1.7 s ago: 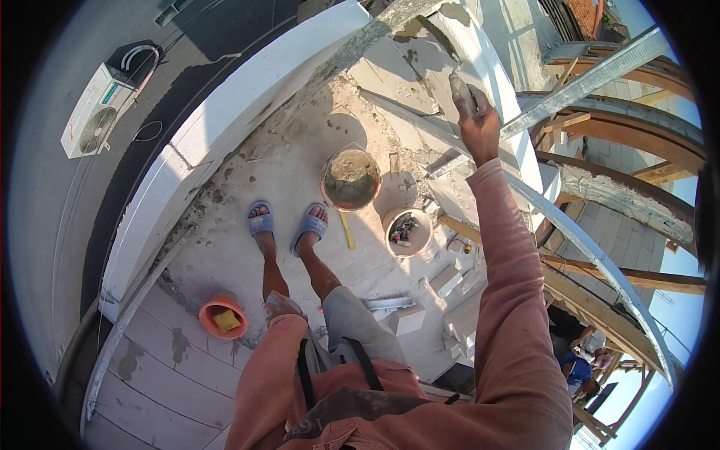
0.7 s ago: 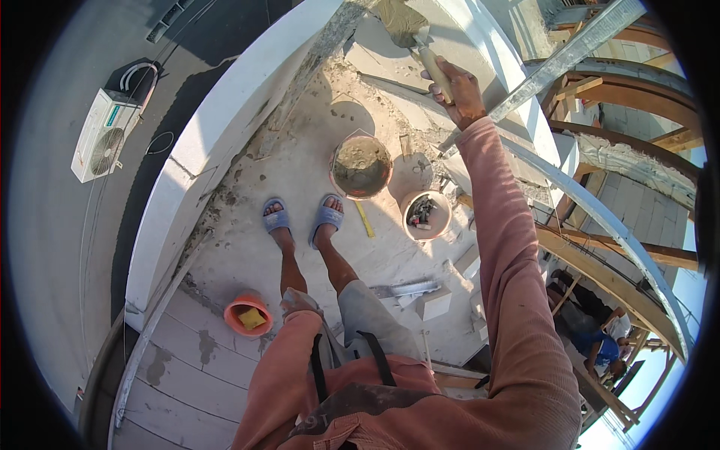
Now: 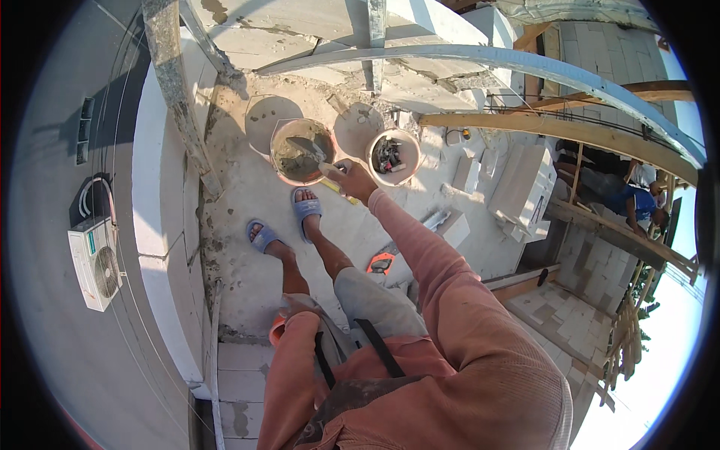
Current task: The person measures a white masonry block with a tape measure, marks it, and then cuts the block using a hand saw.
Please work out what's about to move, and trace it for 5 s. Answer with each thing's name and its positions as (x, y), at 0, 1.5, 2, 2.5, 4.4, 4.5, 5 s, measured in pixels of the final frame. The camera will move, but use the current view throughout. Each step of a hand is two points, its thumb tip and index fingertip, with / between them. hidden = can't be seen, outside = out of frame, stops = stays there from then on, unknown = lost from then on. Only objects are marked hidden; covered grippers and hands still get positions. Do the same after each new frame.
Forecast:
mortar trowel with wooden handle: (316, 155) (292, 172) stops
yellow and black tape measure: (465, 134) (465, 134) (465, 134) (465, 134) (420, 241) (440, 241) (459, 275)
right hand: (326, 172)/(332, 171) (380, 273)/(380, 276) (385, 276)/(382, 278) (422, 212)/(418, 213) (436, 244)/(430, 228) (454, 242)/(448, 238) (477, 253)/(471, 257)

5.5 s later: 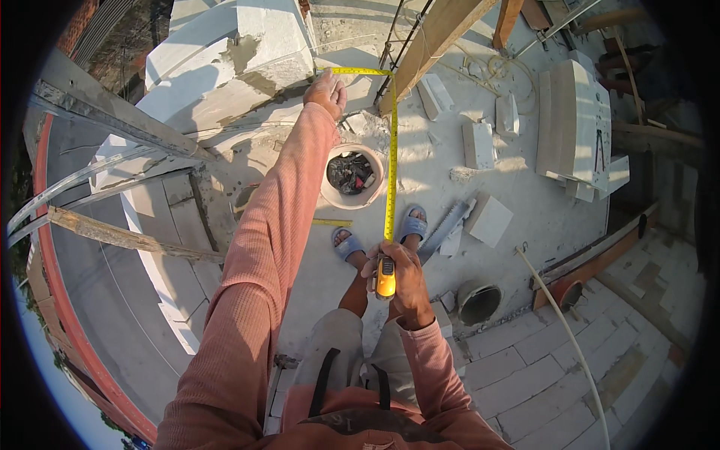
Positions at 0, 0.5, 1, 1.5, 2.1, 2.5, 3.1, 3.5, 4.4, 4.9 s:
yellow and black tape measure: (386, 278) (379, 236) (371, 233) (371, 239) (378, 240) (379, 239) (375, 238) (373, 240) (370, 238) (379, 239)
left hand: (327, 69)/(327, 69) (322, 60)/(325, 63) (321, 61)/(323, 63) (319, 60)/(322, 62) (319, 58)/(321, 60) (319, 58)/(322, 61) (319, 58)/(322, 61) (318, 58)/(321, 60) (316, 56)/(320, 60) (332, 85)/(328, 73)
right hand: (393, 243)/(372, 256) (382, 201)/(361, 210) (374, 194)/(351, 202) (377, 195)/(352, 204) (382, 197)/(357, 205) (382, 197)/(359, 204) (378, 195)/(351, 204) (378, 196)/(349, 205) (381, 199)/(355, 208) (385, 201)/(364, 207)

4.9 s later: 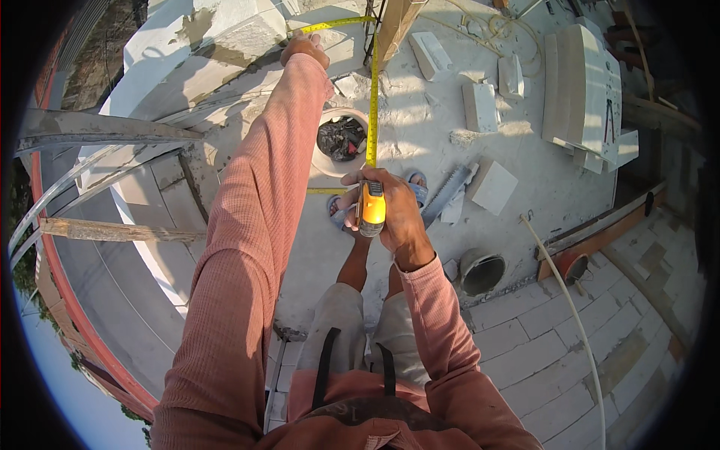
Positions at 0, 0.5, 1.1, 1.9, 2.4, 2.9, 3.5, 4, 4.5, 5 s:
yellow and black tape measure: (372, 208) (375, 201) (377, 198) (376, 199) (373, 221) (406, 342) (412, 334) (467, 309) (512, 298) (480, 285)
left hand: (314, 48)/(310, 36) (309, 47)/(307, 36) (309, 43)/(306, 32) (311, 42)/(306, 33) (304, 46)/(296, 39) (293, 101)/(295, 102) (418, 235)/(416, 234) (447, 179)/(439, 175) (471, 173)/(466, 168) (445, 177)/(443, 173)
right hand: (370, 171)/(347, 178) (373, 166)/(352, 172) (377, 162)/(353, 170) (378, 161)/(353, 169) (384, 185)/(362, 197) (401, 351)/(408, 308) (415, 320)/(406, 315) (470, 294)/(462, 299) (514, 286)/(508, 290) (501, 270)/(495, 275)

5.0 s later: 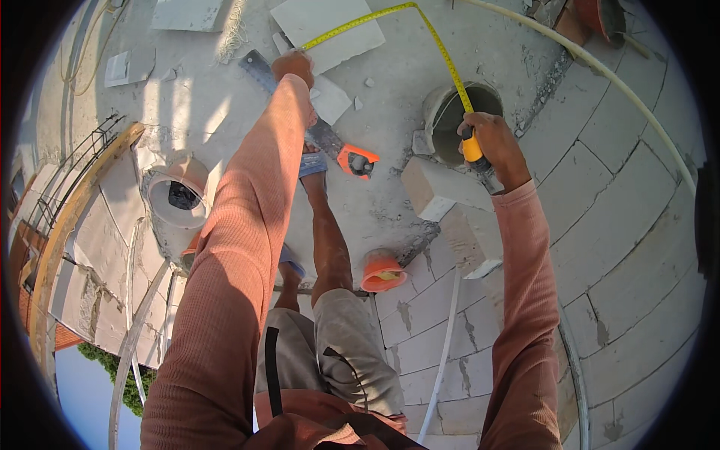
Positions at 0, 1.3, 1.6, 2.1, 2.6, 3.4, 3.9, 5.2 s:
yellow and black tape measure: (472, 146) (442, 291) (398, 276) (310, 226) (195, 204) (177, 205) stops
square white masonry block: (328, 27) (328, 27) (328, 27) (328, 27) (328, 27) (327, 26) (373, 76) (149, 362)
left hand: (304, 64)/(303, 61) (177, 134)/(182, 131) (242, 167)/(252, 159) (295, 289)/(293, 274) (308, 329)/(280, 310) (295, 332)/(274, 319) (290, 346)/(274, 332) (300, 310)/(290, 298)
right hand: (470, 117)/(467, 131) (412, 325)/(406, 269) (364, 297)/(368, 240) (298, 242)/(284, 230) (194, 218)/(195, 182) (322, 32)/(319, 2) (361, 109)/(400, 101) (195, 351)/(144, 348)

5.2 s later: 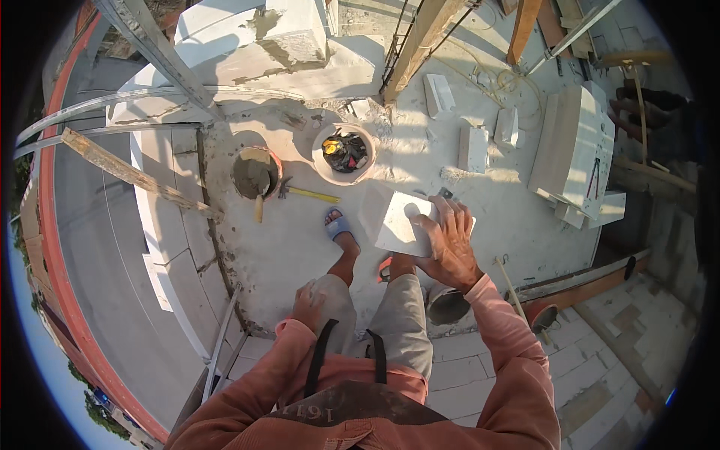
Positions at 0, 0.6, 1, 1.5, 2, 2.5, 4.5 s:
square white masonry block: (419, 225) (287, 92) outside outside outside outside (313, 293)
left hand: (323, 296)/(312, 281) (345, 276)/(332, 269) (334, 311)/(326, 304) (378, 350)/(376, 354) (359, 343)/(360, 347) (365, 344)/(363, 348) (298, 319)/(258, 276)
right hand: (411, 256)/(416, 216) (372, 121)/(358, 30) outside outside outside outside (353, 302)/(318, 280)

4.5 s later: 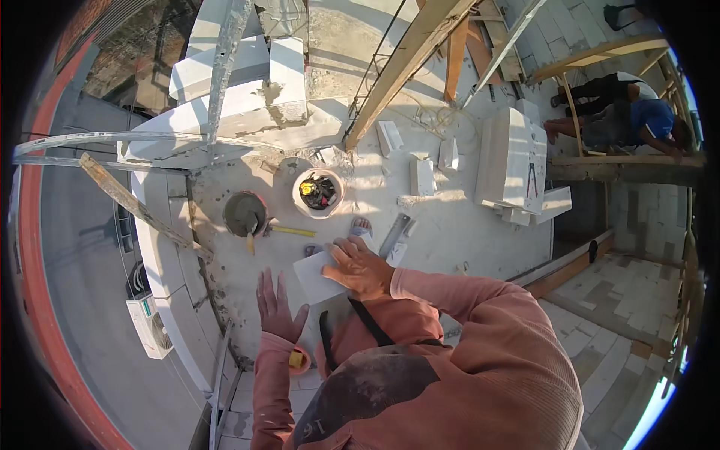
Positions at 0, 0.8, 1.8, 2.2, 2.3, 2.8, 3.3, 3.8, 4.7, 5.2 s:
square white masonry block: (323, 276) (342, 264) (372, 215) (374, 212) (376, 213) (378, 211) (376, 213) stops
hand saw with orange handle: (393, 237) (393, 237) (385, 262) (395, 277) (387, 274) (373, 263) (367, 257) (376, 259) (380, 246) (373, 253)
left hand: (307, 311)/(274, 278) (319, 269)/(330, 246) (375, 207)/(378, 195) (390, 194)/(380, 185) (391, 189)/(381, 183) (389, 196)/(389, 184) (385, 209)/(389, 196) (386, 213)/(391, 201) stops
right hand: (349, 285)/(324, 269) (335, 280)/(339, 264) (381, 291)/(384, 292) (381, 304)/(389, 302) (373, 301)/(377, 298) (352, 285)/(359, 281) (339, 276)/(354, 273) (353, 278)/(366, 275) (356, 271)/(365, 267) (347, 279)/(358, 274)

